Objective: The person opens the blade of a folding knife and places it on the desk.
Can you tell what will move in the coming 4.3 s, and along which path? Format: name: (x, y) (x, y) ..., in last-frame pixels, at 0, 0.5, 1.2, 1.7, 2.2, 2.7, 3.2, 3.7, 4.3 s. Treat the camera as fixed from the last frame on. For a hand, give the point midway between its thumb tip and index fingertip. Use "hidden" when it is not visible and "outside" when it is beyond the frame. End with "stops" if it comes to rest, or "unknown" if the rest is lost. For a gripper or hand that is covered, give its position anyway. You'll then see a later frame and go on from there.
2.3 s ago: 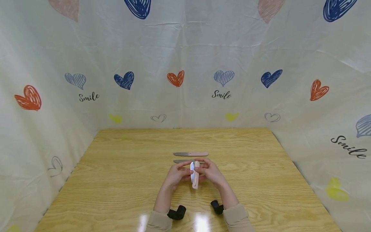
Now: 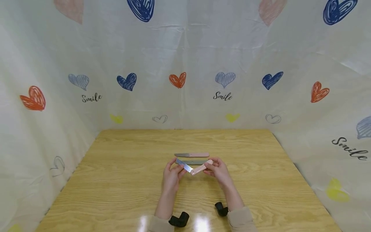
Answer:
left hand: (177, 163) (175, 165) (175, 168) (174, 168) (175, 167) (175, 169) (176, 175) stops
right hand: (205, 163) (207, 164) (207, 166) (207, 166) (208, 165) (211, 168) (213, 173) (211, 176) (211, 176)

